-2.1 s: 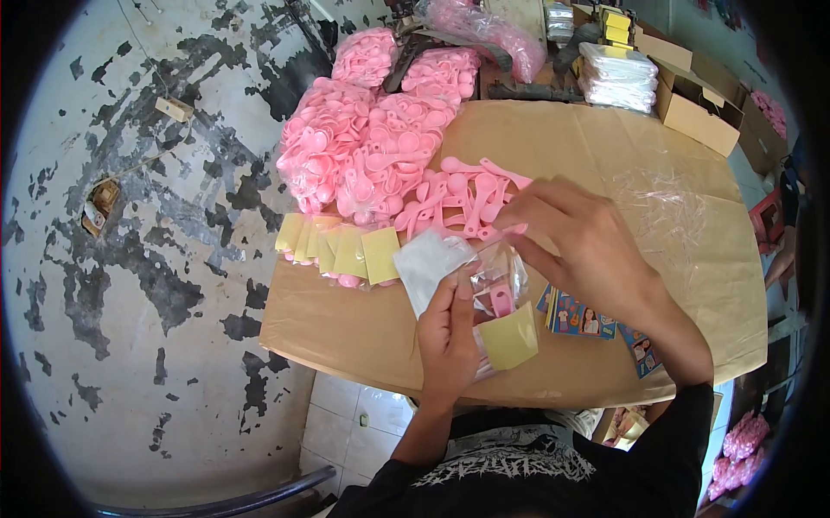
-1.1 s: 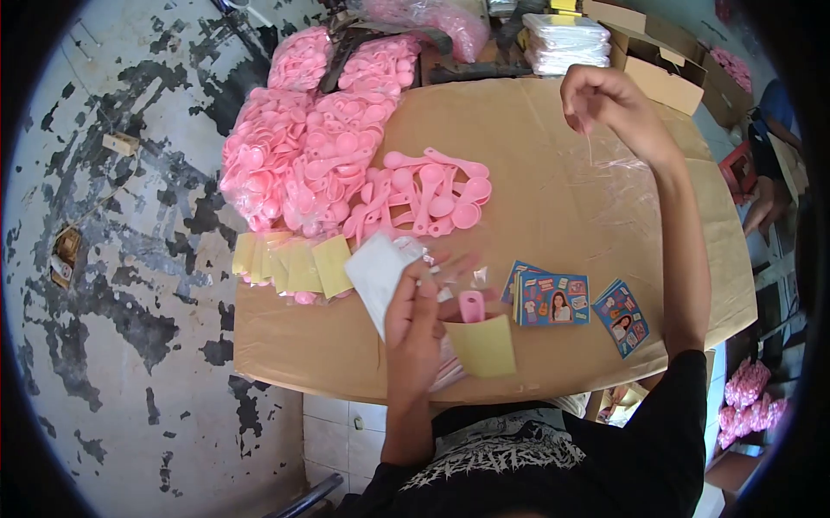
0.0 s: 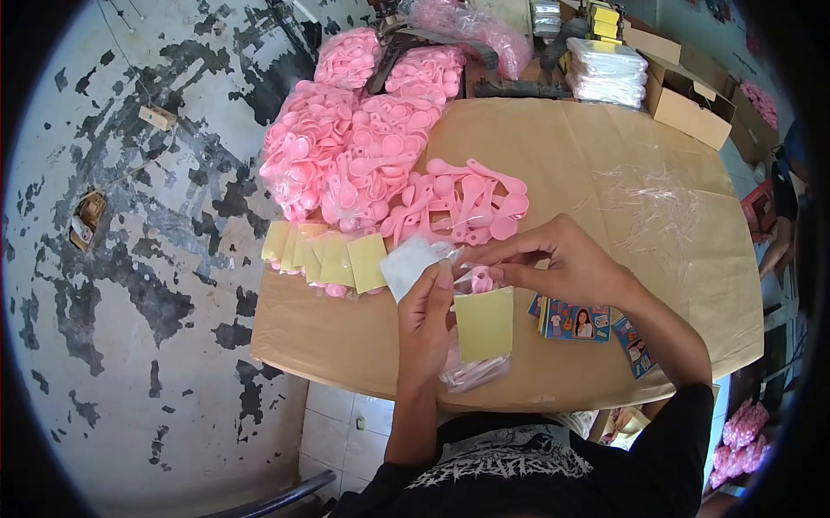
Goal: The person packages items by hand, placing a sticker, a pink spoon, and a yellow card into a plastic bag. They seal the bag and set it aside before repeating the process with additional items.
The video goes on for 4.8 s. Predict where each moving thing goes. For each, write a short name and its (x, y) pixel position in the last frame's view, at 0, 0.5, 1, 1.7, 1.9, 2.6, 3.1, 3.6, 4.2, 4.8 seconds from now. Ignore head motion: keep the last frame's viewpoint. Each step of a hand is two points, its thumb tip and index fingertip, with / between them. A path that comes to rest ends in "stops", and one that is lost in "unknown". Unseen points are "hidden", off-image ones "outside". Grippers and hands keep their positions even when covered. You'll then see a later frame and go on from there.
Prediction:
clear bag packed with yellow card and pink spoon: (484, 311) (490, 312) (495, 323) (341, 277) (272, 248) (284, 243) stops
clear self-seal plastic bag: hidden hidden hidden hidden hidden (418, 306) (420, 311) (444, 324) (362, 315) (374, 332)
blue picture card with yellow back: (634, 347) (634, 347) (634, 347) (634, 347) (634, 347) (634, 347) (634, 347) (634, 347) (634, 338) (621, 276)
left hand: (445, 267)/(459, 246) (451, 284)/(468, 274) (450, 292)/(465, 288) (313, 271)/(287, 253) (252, 238)/(245, 223) (266, 229)/(265, 213) (424, 357)/(425, 339) (423, 369)/(441, 332) (377, 300)/(391, 270) (385, 302)/(401, 281)
right hand: (500, 275)/(481, 256) (525, 275)/(500, 282) (530, 290)/(505, 295) (533, 264)/(515, 248) (532, 265)/(522, 256) (490, 302)/(495, 284) (471, 305)/(489, 300) (485, 289)/(478, 277) (625, 360)/(641, 310) (622, 265)/(615, 265)

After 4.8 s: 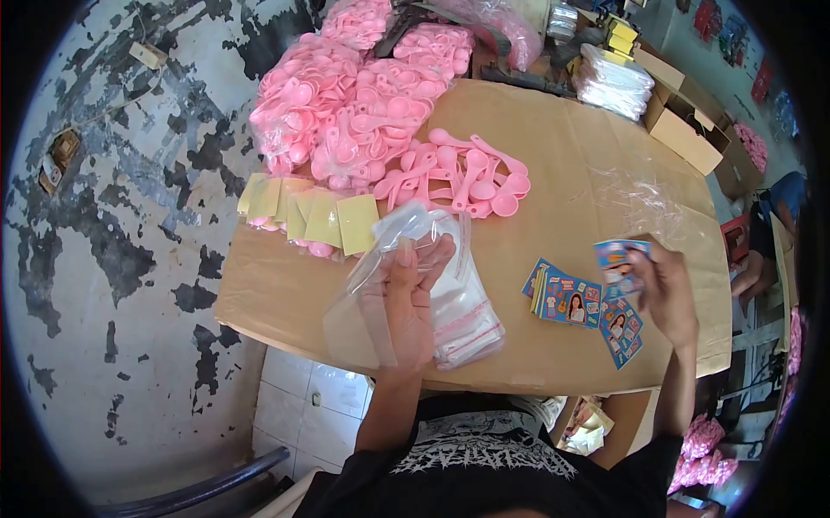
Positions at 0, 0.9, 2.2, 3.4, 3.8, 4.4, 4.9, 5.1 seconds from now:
clear self-seal plastic bag: (389, 291) (396, 259) (465, 288) (359, 290) (500, 264) (543, 298) (570, 295) (563, 303)
blue picture card with yellow back: (622, 264) (491, 259) (458, 286) (337, 296) (473, 272) (549, 325) (570, 318) (562, 321)
pink plastic spoon: hidden hidden hidden (510, 265) (498, 279) (517, 292) (549, 288) (542, 291)
left hand: (398, 260)/(417, 239) (423, 259)/(440, 241) (418, 295)/(430, 235) (370, 303)/(352, 247) (412, 324)/(430, 245) (541, 328)/(544, 310) (521, 259)/(534, 247) (518, 263)/(523, 239)
right hand: (628, 253)/(620, 252) (511, 260)/(500, 246) (485, 297)/(491, 289) (524, 256)/(525, 252) (557, 261)/(553, 249) (565, 204)/(567, 182) (563, 232)/(559, 215) (555, 248)/(554, 228)

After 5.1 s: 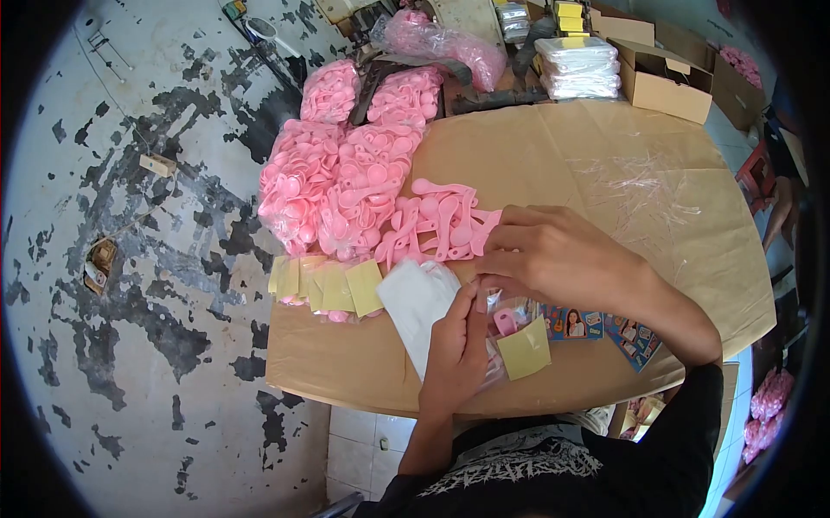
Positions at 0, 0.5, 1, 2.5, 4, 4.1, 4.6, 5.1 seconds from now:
clear self-seal plastic bag: (519, 334) (535, 344) (538, 337) (511, 315) (521, 330) (528, 324) (494, 306) (284, 281)
blue picture card with yellow back: (525, 350) (534, 368) (539, 357) (518, 329) (526, 341) (534, 334) (501, 313) (286, 285)
pink plastic spoon: (507, 324) (521, 336) (526, 327) (486, 303) (483, 309) (486, 302) hidden hidden
left hand: (481, 302)/(487, 277) (504, 305)/(510, 292) (510, 297)/(512, 273) (467, 294)/(483, 273) (464, 319)/(479, 319) (482, 317)/(483, 315) (477, 324)/(456, 314) (271, 272)/(259, 257)
right hand: (506, 283)/(500, 265) (522, 263)/(520, 250) (526, 284)/(523, 265) (495, 295)/(481, 282) (537, 274)/(522, 290) (536, 268)/(521, 283) (521, 291)/(493, 251) (521, 281)/(506, 262)

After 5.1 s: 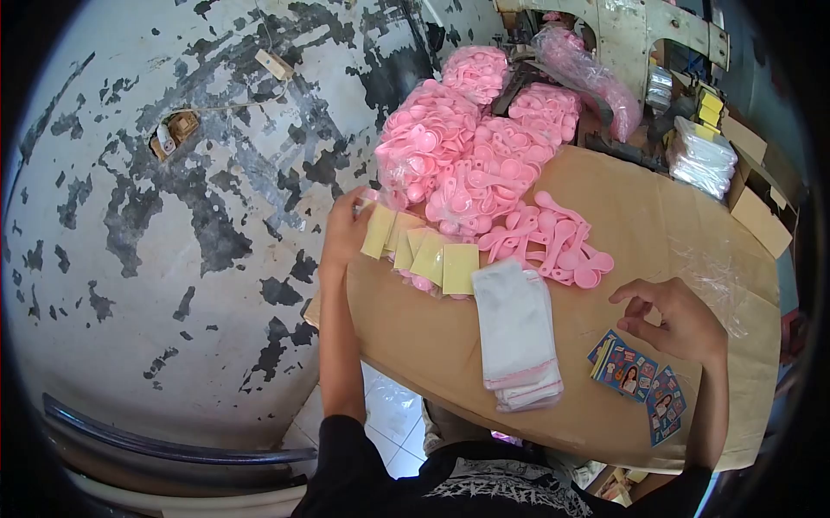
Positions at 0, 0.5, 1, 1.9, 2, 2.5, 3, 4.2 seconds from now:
clear self-seal plastic bag: (514, 326) (514, 326) (514, 326) (552, 337) (530, 358) (493, 304) (492, 324) (479, 333)
blue picture card with yellow back: (665, 404) (665, 404) (665, 404) (665, 404) (665, 404) (665, 404) (666, 399) (607, 348)
left hand: (370, 213)/(363, 193) (382, 213)/(383, 199) (498, 374)/(513, 344) (518, 372)/(524, 338) (533, 374)/(537, 345) (530, 324)/(544, 309) (562, 336)/(570, 335) (545, 330)/(560, 322)
right hand: (627, 323)/(622, 302) (598, 329)/(596, 312) (538, 329)/(556, 323) (577, 308)/(569, 299) (563, 332)/(553, 325) (639, 373)/(639, 350) (660, 408)/(675, 374) (613, 351)/(613, 341)

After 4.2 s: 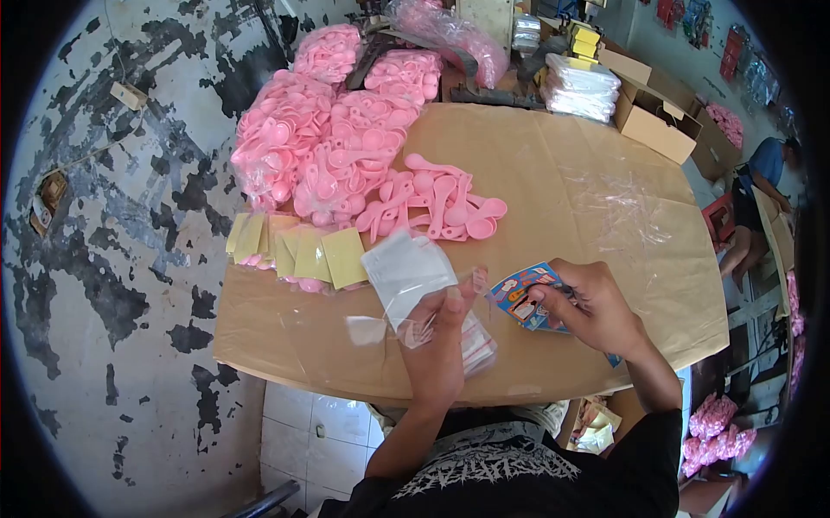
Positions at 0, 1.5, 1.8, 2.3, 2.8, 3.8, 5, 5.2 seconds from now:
clear self-seal plastic bag: (383, 321) (465, 333) (416, 348) (381, 335) (363, 323) (420, 320) (565, 228) (543, 263)
blue picture card with yellow back: (529, 295) (429, 339) (364, 357) (342, 348) (332, 334) (387, 328) (537, 230) (535, 265)
pink plastic spoon: hidden hidden hidden hidden (463, 184) (475, 309) (550, 241) (543, 275)
left hand: (452, 298)/(466, 284) (443, 335)/(450, 295) (450, 371)/(417, 329) (428, 350)/(387, 310) (398, 331)/(360, 288) (461, 329)/(442, 287) (546, 333)/(498, 255) (556, 321)/(518, 247)
right hand: (537, 296)/(533, 286) (468, 334)/(468, 324) (510, 345)/(494, 329) (496, 225)/(482, 210) (482, 193)/(475, 182) (497, 328)/(512, 287) (620, 196)/(633, 207) (546, 250)/(567, 249)

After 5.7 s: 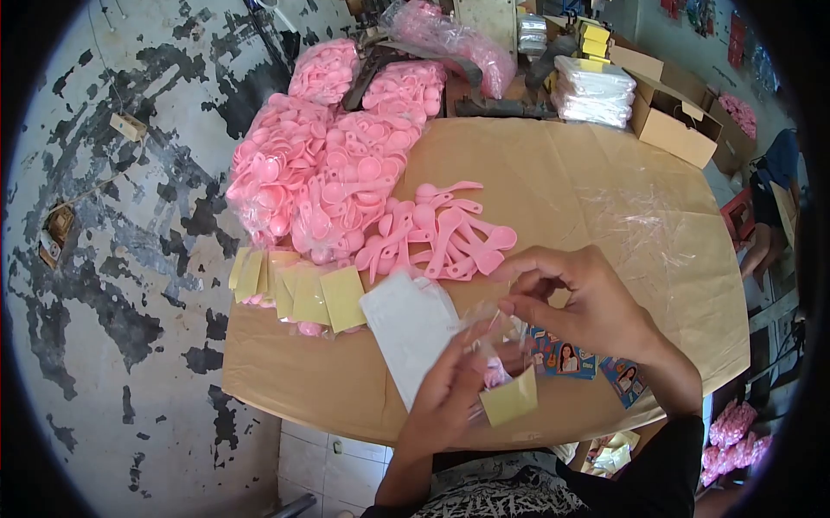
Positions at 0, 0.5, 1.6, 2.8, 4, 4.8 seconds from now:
clear self-seal plastic bag: (503, 369) (506, 370) (499, 358) (476, 317) (476, 322) (338, 249)
blue picture card with yellow back: (510, 398) (507, 395) (495, 382) (476, 343) (475, 334) (339, 262)
pink plastic spoon: (495, 373) (498, 357) (497, 336) (467, 294) (465, 284) (314, 203)
left hand: (484, 357)/(498, 323) (477, 327)/(478, 302) (486, 305)/(495, 297) (453, 274)/(470, 254) (459, 303)/(450, 297) (322, 234)/(318, 214)
right hand: (514, 309)/(501, 275) (497, 310)/(485, 290) (501, 283)/(506, 273) (481, 301)/(469, 282) (515, 284)/(502, 287) (509, 278)/(494, 256)

